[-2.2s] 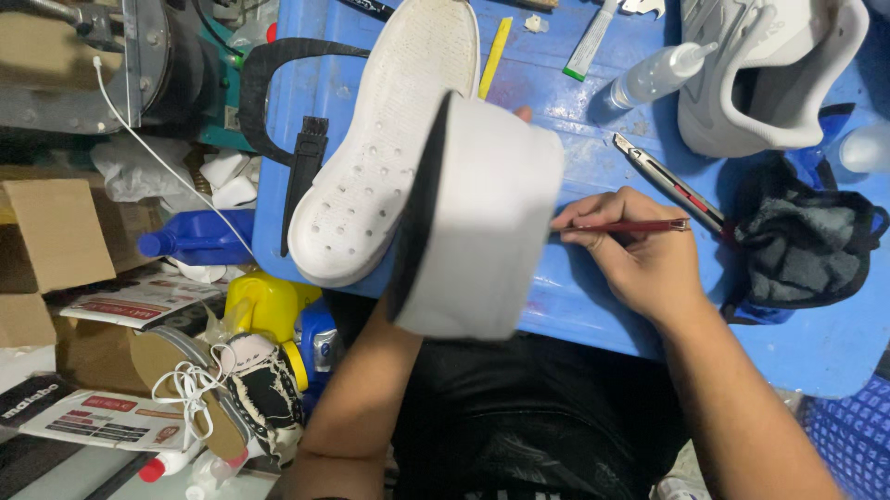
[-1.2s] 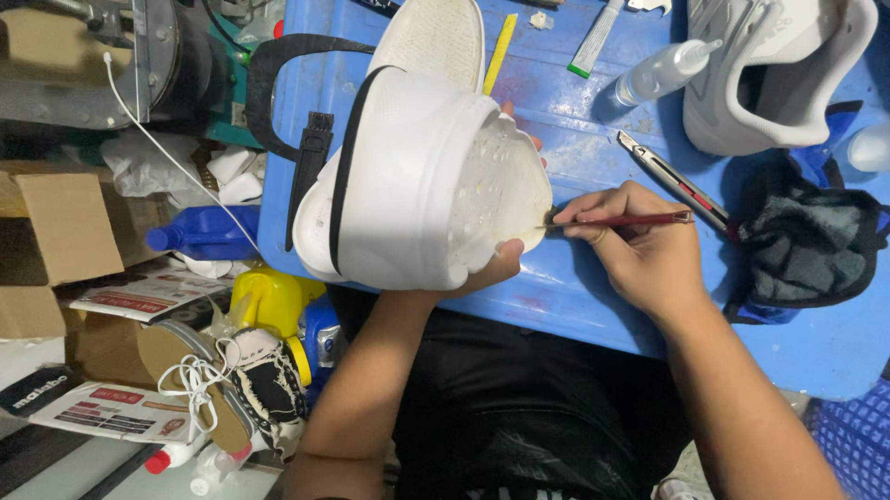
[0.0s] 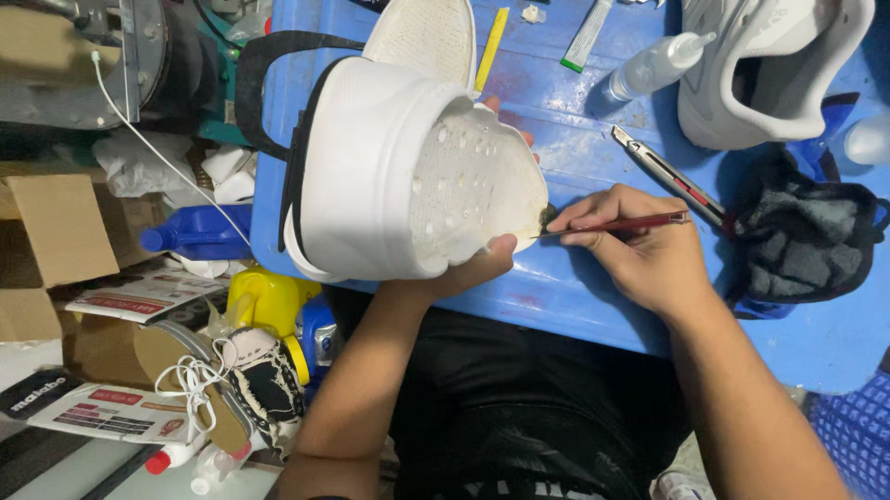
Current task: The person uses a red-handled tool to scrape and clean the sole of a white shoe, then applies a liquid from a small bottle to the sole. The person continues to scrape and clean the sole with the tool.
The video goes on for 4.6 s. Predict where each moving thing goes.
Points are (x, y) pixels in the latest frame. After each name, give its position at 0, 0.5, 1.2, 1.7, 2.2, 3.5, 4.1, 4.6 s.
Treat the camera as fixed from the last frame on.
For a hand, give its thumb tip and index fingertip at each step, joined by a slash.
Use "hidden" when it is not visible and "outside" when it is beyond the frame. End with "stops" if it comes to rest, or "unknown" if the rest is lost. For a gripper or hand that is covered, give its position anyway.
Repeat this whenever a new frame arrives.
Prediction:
white shoe sole with black tread: (424, 178) (424, 177) (423, 174) (416, 174) (412, 174) (402, 173) (408, 255) (407, 246)
red-handled thread snips: (616, 225) (614, 215) (618, 214) (615, 214) (614, 216) (622, 206) (679, 200) (696, 212)
left hand: (512, 242)/(487, 126) (508, 245)/(495, 140) (510, 232)/(488, 125) (511, 232)/(487, 124) (510, 231)/(483, 124) (510, 236)/(479, 113) (557, 284)/(512, 153) (556, 278)/(521, 170)
right hand: (568, 233)/(587, 238) (569, 221)/(589, 220) (573, 220)/(591, 219) (571, 221)/(591, 220) (570, 221)/(589, 220) (578, 210)/(598, 209) (617, 224)/(636, 181) (622, 229)/(649, 202)

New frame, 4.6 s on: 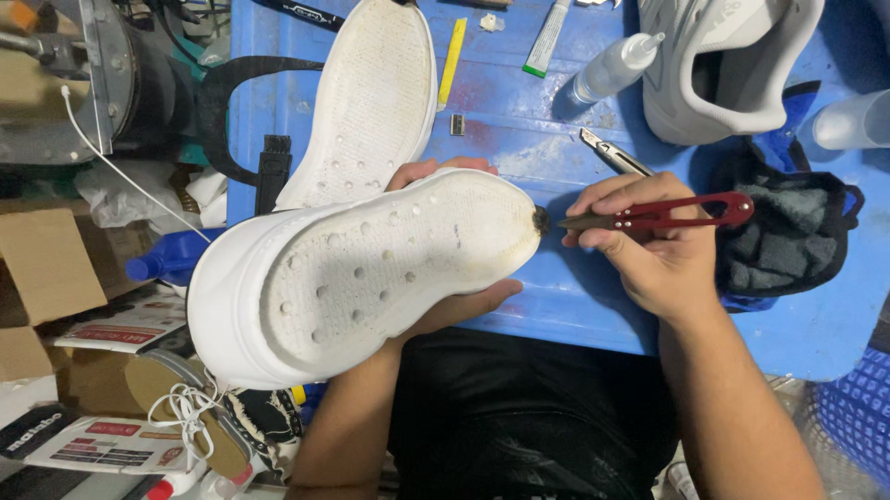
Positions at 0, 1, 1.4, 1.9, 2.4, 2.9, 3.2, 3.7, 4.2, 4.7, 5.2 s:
white shoe sole with black tread: (364, 272) (375, 277) (381, 275) (384, 277) hidden hidden hidden hidden hidden hidden hidden
red-handled thread snips: (656, 215) (616, 231) (616, 227) (610, 224) (615, 222) (613, 215) (618, 230) (617, 216) (623, 226) (631, 221) (628, 228)
left hand: (519, 293)/(473, 187) (516, 303)/(450, 185) stops
right hand: (586, 236)/(610, 207) (553, 238)/(565, 229) (558, 230)/(570, 230) (556, 230)/(563, 226) (557, 226)/(567, 225) (555, 220)/(567, 218) (558, 237)/(568, 233) (561, 222)/(573, 220) (563, 232)/(576, 229) (573, 222)/(584, 221) (572, 235)/(580, 232)

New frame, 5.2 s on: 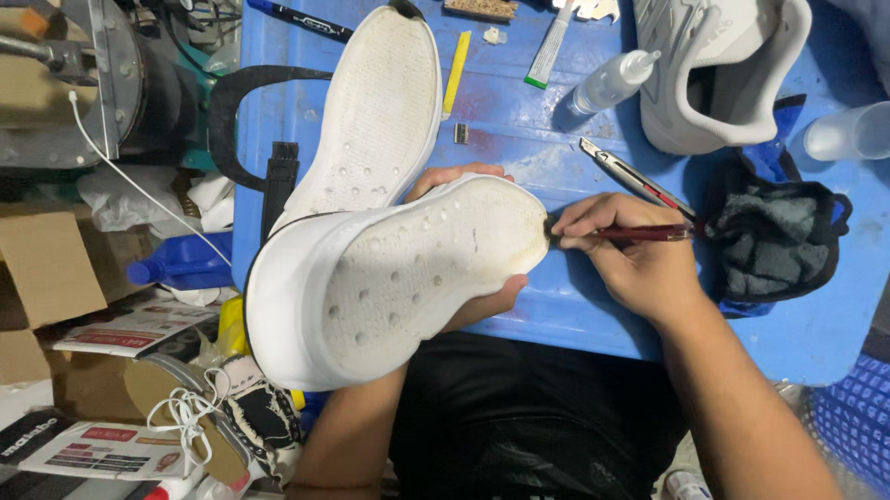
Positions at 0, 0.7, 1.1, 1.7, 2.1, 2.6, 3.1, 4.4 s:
white shoe sole with black tread: hidden hidden (384, 348) (460, 349) (464, 348) (466, 351) (460, 351) (358, 299)
red-handled thread snips: (623, 233) (619, 231) (691, 229) (595, 234) (576, 229) (566, 234) (562, 233) (653, 204)
right hand: (568, 239)/(576, 237) (562, 237)/(571, 235) (633, 219)/(651, 206) (551, 225)/(558, 218) (548, 243)/(553, 210) (554, 251)/(550, 217) (547, 243)/(553, 227) (698, 180)/(616, 179)

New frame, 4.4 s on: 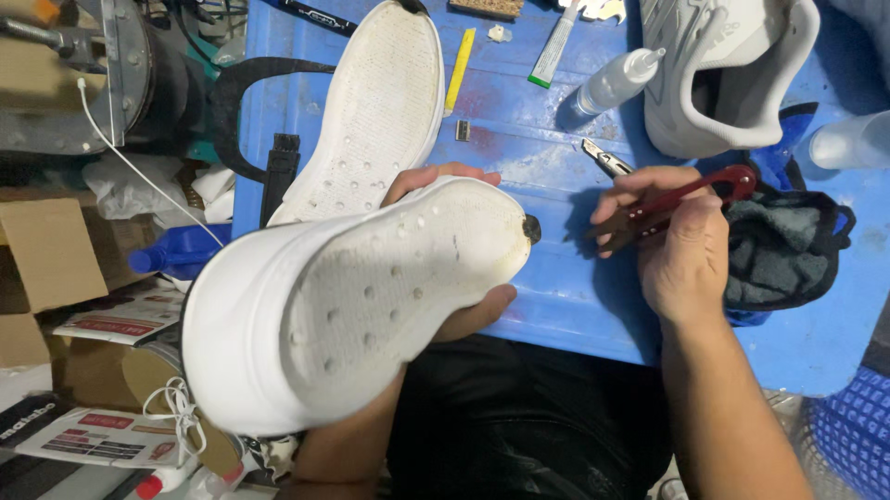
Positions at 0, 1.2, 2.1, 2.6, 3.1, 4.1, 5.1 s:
white shoe sole with black tread: (362, 294) (352, 229) (360, 230) (362, 228) (370, 237) (365, 231) (361, 226)
red-handled thread snips: (665, 208) (615, 202) (619, 208) (616, 205) (617, 204) stops
left hand: (518, 297)/(478, 186) (502, 266)/(430, 156) (507, 266)/(442, 166) (504, 263)/(437, 162) (508, 264)/(452, 170) (505, 261)/(443, 162) (506, 262)/(446, 148)
right hand: (712, 185)/(628, 181) (569, 215)/(586, 201) (572, 217)/(594, 206) (571, 219)/(593, 208) (576, 215)/(596, 207) (576, 214)/(600, 208) (576, 202)/(595, 197)

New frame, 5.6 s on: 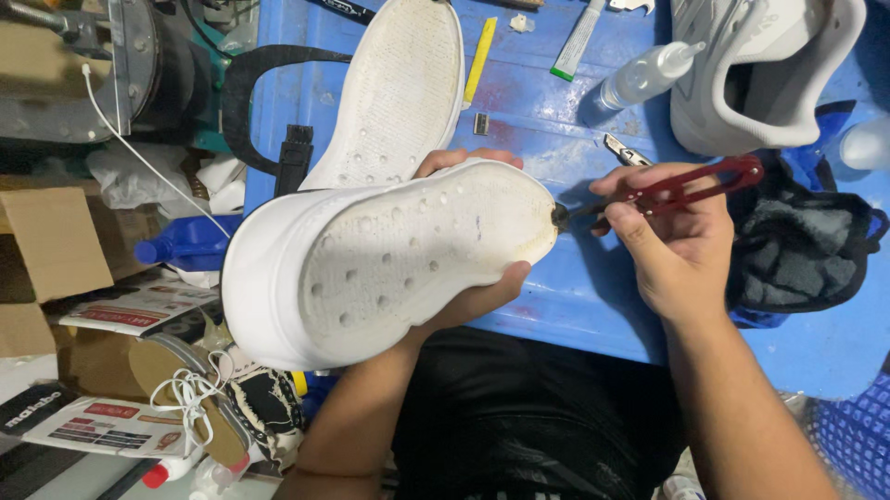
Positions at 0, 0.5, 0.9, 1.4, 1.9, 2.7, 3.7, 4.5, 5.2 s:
white shoe sole with black tread: (392, 260) (357, 255) (357, 231) (405, 202) (393, 209) (399, 228) (414, 254) hidden hidden
red-handled thread snips: (665, 192) (685, 227) (665, 230) (671, 238) (663, 238) (640, 243) (631, 241) (638, 241) (653, 241)
left hand: (535, 272)/(502, 181) (524, 273)/(472, 155) (510, 275)/(448, 143) (528, 275)/(471, 146) (527, 278)/(467, 150) (531, 279)/(473, 162) (544, 278)/(497, 177) unknown
right hand: (615, 211)/(641, 183) (621, 233)/(663, 208) (606, 228)/(622, 231) (617, 226)/(628, 200) (602, 250)/(625, 212) (590, 247)/(602, 237) (582, 246)/(598, 241) (585, 239)/(604, 237) (596, 243)/(614, 243)

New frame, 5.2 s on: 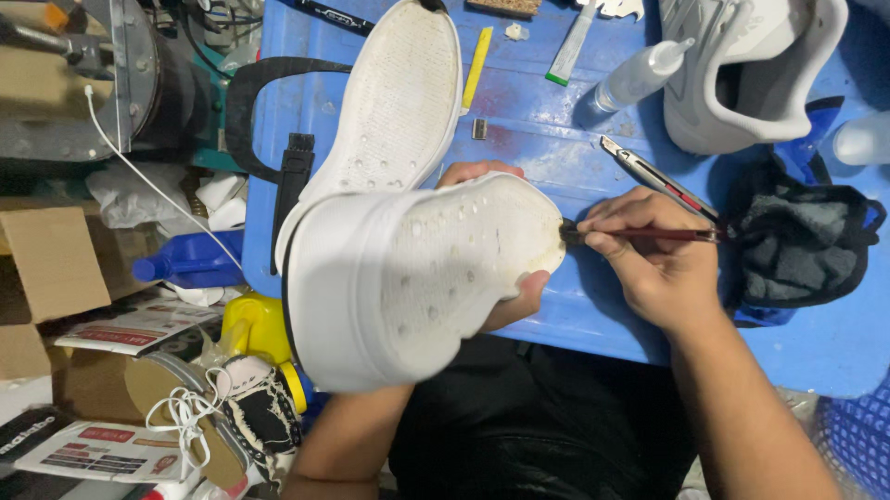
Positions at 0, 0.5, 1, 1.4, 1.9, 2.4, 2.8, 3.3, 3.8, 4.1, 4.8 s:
red-handled thread snips: (642, 233) (649, 233) (649, 226) (645, 227) (643, 225) (650, 221) (647, 230) (658, 220) (650, 226) stops
right hand: (588, 237)/(606, 236) (589, 229)/(607, 228) (591, 225)/(608, 226) (588, 222)/(609, 223) (589, 233)/(605, 230) (598, 235)/(614, 227) (594, 237)/(613, 231) (605, 234)/(623, 225) (593, 239)/(610, 231) (598, 239)/(618, 231) (594, 223)/(612, 222)

